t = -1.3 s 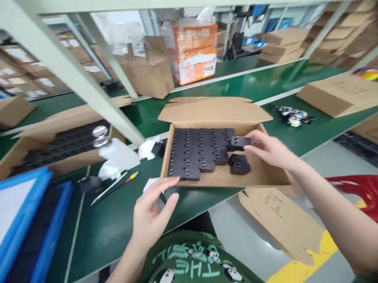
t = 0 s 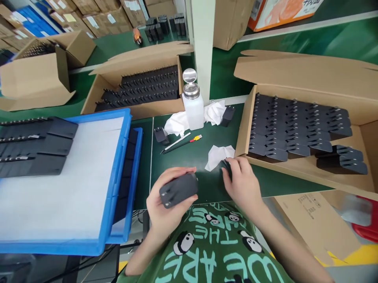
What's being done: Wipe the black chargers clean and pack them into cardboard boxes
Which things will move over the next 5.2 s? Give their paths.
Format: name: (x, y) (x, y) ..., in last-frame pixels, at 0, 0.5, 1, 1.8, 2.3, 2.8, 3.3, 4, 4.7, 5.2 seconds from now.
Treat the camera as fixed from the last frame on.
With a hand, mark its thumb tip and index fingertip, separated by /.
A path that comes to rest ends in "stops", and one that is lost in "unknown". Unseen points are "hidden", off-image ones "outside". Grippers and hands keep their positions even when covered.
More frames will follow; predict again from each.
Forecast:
black charger: (178, 190) (179, 193) (179, 196) (181, 197) (181, 195) (181, 195) (181, 194) (181, 193) (176, 188) (189, 189)
black tweezers: (226, 167) (252, 191) (239, 224) (242, 235) (242, 234) (241, 233) (240, 231) (239, 227) hidden hidden
left hand: (195, 194)/(181, 174) (196, 195)/(179, 177) (195, 196)/(178, 178) (196, 197)/(179, 179) (195, 195)/(180, 178) (195, 195)/(180, 178) (192, 194)/(178, 178) (194, 193)/(180, 179) (193, 190)/(178, 174) (203, 193)/(191, 177)
right hand: (225, 170)/(223, 162) (251, 192)/(243, 187) (242, 250)/(230, 222) (242, 250)/(222, 226) (240, 242)/(222, 223) (243, 241)/(221, 222) (240, 237)/(220, 219) (237, 228)/(220, 214) unknown

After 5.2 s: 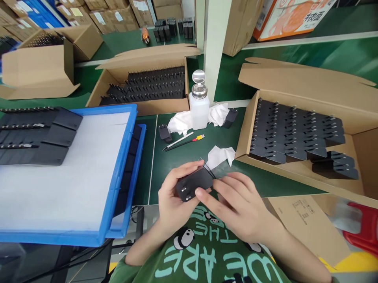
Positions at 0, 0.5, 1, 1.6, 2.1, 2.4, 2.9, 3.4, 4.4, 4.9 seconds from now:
black charger: (194, 183) (260, 197) (334, 170) (327, 162) (326, 160) (325, 159) hidden hidden hidden hidden
pair of black chargers: (337, 166) (337, 166) (337, 166) (337, 166) (338, 163) (331, 152) hidden hidden hidden hidden
row of black chargers: (33, 154) (33, 154) (33, 154) (33, 154) (33, 154) (33, 154) (33, 154) (33, 154) (64, 161) (188, 199)
left hand: (208, 188)/(197, 171) (251, 195)/(261, 176) (297, 182)/(311, 160) (326, 172)/(308, 173) (304, 163)/(299, 169) (302, 165)/(326, 159) (166, 211)/(173, 197) outside (48, 186)/(37, 167) (168, 211)/(165, 195)
right hand: (222, 197)/(201, 188) (282, 216)/(279, 185) (334, 178)/(330, 170) (349, 183)/(327, 180) (360, 181)/(349, 156) (337, 163)/(341, 146) unknown

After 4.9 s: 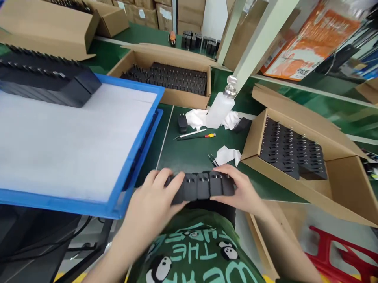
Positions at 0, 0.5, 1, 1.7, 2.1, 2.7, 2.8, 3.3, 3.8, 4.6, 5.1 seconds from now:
white wiping cloth: (228, 156) (228, 156) (228, 156) (227, 155) (235, 177) (181, 174) (173, 187) (195, 176) (188, 171) (176, 162) (184, 159)
row of black chargers: (200, 186) (199, 177) (201, 178) (201, 176) (198, 176) (197, 171) (197, 174) (198, 176) (200, 173) (204, 182) (199, 186)
left hand: (181, 193)/(182, 176) (188, 191)/(181, 150) (185, 187)/(180, 151) (185, 190)/(170, 151) (177, 182)/(171, 158) (164, 179)/(170, 162) (169, 181)/(171, 161) (172, 181)/(172, 161) (202, 213)/(203, 196) (218, 189)/(228, 190) (219, 188)/(229, 186)
right hand: (213, 198)/(215, 172) (223, 193)/(229, 164) (223, 187)/(224, 165) (226, 150)/(233, 156) (233, 195)/(233, 180) (162, 194)/(156, 185) (193, 197)/(181, 187) (180, 191)/(174, 178) unknown

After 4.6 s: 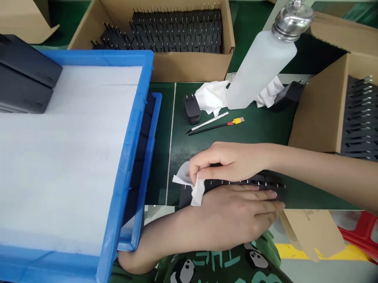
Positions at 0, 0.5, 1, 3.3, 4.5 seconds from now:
white wiping cloth: (190, 180) (200, 175) (203, 166) hidden (243, 198)
row of black chargers: (230, 187) (224, 189) (211, 190) (192, 191) (219, 184)
right hand: (199, 174)/(196, 184) (218, 169)/(211, 178) (237, 170)/(233, 179) unknown

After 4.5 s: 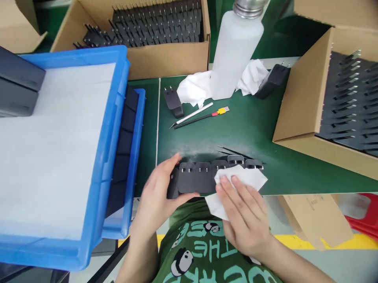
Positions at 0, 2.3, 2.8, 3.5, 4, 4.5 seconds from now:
white wiping cloth: (235, 189) (214, 227) (194, 210) (171, 148) stops
row of black chargers: (214, 177) (240, 171) stops
stack of three black chargers: hidden (131, 215) (139, 213) (188, 204) (372, 229) outside
left hand: (193, 190)/(177, 155) (76, 174)/(143, 173) (94, 175)/(149, 178) (118, 222)/(168, 154) unknown
right hand: (236, 210)/(217, 187) (207, 268)/(172, 253) outside/(126, 281) unknown

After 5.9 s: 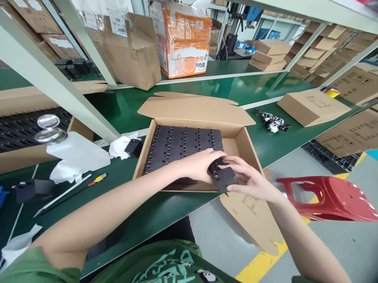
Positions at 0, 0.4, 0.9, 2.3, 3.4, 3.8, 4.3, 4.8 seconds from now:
black tweezers: (106, 218) (106, 218) (106, 218) (106, 218) (106, 218) (106, 218) (107, 224) (98, 243)
row of black chargers: (71, 250) (71, 250) (71, 250) (71, 250) (85, 250) (80, 245) (85, 247) (86, 248)
stack of three black chargers: (223, 175) (227, 171) (225, 164) hidden hidden hidden hidden hidden
left hand: (219, 185)/(229, 158) (209, 186)/(217, 171) (211, 180)/(227, 180) outside (82, 263)/(84, 227) (84, 264)/(79, 225) (91, 253)/(92, 227) (91, 254)/(94, 228)
right hand: (228, 187)/(220, 168) (238, 175)/(235, 164) (231, 141)/(233, 138) (142, 252)/(141, 214) (104, 259)/(95, 260) (121, 232)/(110, 223) (125, 234)/(118, 207) (96, 253)/(81, 242)

